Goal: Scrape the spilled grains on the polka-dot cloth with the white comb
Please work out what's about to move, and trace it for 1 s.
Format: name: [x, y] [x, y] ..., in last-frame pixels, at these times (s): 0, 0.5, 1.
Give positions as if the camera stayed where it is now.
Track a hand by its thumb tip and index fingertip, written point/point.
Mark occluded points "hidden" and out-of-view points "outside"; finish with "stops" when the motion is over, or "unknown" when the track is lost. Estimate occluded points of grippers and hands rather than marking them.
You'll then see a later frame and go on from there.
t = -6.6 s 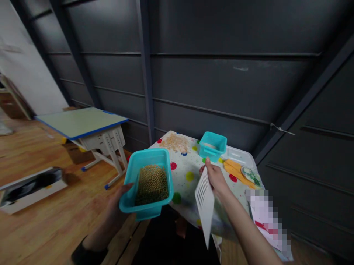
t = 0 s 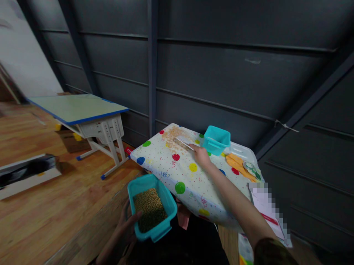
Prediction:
white slotted plastic comb: [186, 143] [177, 150] [184, 145]
right hand: [195, 152]/[187, 145] [192, 161]/[181, 154] [196, 155]/[186, 148]

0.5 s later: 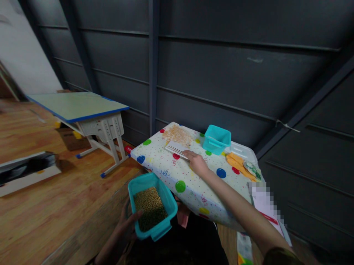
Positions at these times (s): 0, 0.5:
white slotted plastic comb: [178, 149] [184, 144]
right hand: [192, 160]/[181, 153] [196, 154]/[187, 147]

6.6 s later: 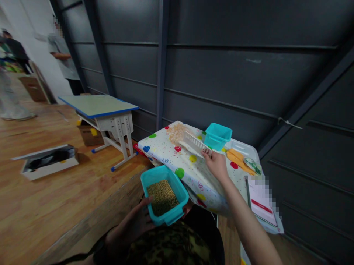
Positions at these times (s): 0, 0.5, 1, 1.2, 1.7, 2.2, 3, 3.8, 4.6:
teal plastic container of beans: hidden [165, 189] [166, 187] [167, 186] [166, 186] [166, 187] [163, 185] [162, 183] [161, 182]
white slotted plastic comb: [195, 144] [195, 158] [184, 171] [185, 171] [193, 157] [209, 157] [186, 154] [176, 166] [181, 151]
right hand: [203, 152]/[203, 158] [205, 170]/[203, 172] [192, 182]/[187, 183] [193, 178]/[189, 180] [201, 167]/[200, 167] [215, 169]/[218, 173] [191, 163]/[191, 168] [182, 172]/[184, 185] [188, 159]/[189, 166]

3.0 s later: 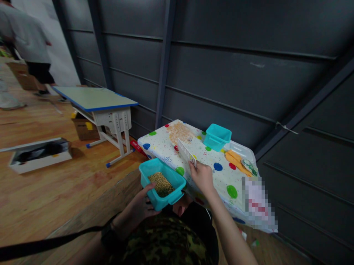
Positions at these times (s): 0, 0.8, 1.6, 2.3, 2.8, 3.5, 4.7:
white slotted plastic comb: [186, 153] [177, 165] [182, 151] [190, 144] [189, 144] [183, 146] [176, 150]
right hand: [191, 162]/[191, 168] [184, 172]/[185, 185] [188, 159]/[189, 165] [195, 154]/[196, 163] [195, 152]/[195, 157] [191, 153]/[191, 159] [185, 155]/[183, 159]

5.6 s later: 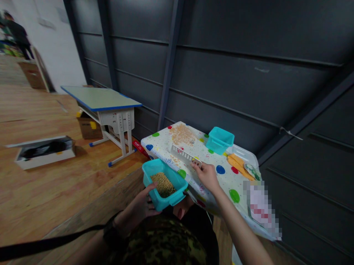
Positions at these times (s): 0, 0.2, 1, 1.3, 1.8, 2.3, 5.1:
white slotted plastic comb: [184, 156] [187, 157] [186, 160] [185, 163] [185, 165] [184, 167] [196, 139]
right hand: [192, 163]/[196, 173] [192, 164]/[195, 176] [188, 165]/[188, 176] [187, 168]/[187, 179] [187, 170]/[187, 183] [187, 173]/[187, 186] [202, 146]/[201, 148]

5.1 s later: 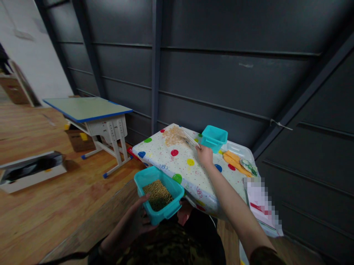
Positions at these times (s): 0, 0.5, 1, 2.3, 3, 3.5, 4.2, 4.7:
white slotted plastic comb: [190, 140] [182, 141] [177, 141] [173, 143] [171, 144] stops
right hand: [197, 147]/[196, 148] [189, 147]/[189, 152] [183, 147]/[181, 147] [179, 149]/[177, 149] [177, 149]/[177, 154] [176, 150]/[177, 155] [177, 149]/[183, 156] [176, 150]/[182, 156]

